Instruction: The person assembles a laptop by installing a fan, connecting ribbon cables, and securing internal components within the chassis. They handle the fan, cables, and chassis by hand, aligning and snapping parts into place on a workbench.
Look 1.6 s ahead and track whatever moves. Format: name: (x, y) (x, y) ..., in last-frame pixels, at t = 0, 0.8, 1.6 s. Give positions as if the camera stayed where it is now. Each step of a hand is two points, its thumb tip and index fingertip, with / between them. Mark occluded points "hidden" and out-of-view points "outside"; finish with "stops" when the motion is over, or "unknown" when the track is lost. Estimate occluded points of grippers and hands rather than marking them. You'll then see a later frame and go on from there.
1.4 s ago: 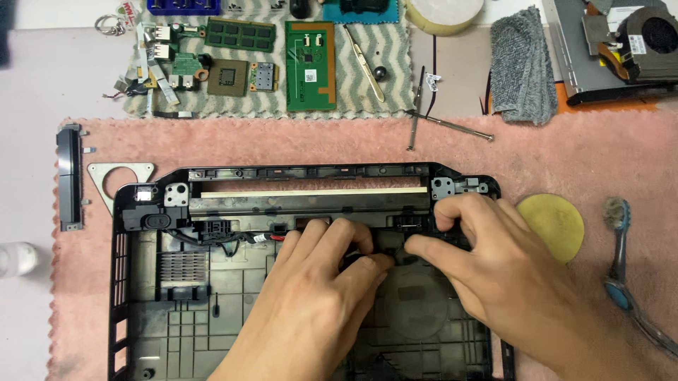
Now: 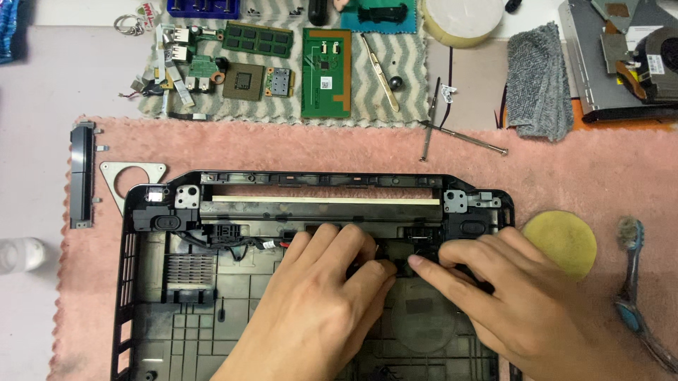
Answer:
left hand: (386, 278)/(378, 280) (386, 275)/(383, 271) (389, 256)/(382, 266)
right hand: (476, 280)/(414, 254) (449, 283)/(410, 256) (465, 279)/(419, 262)

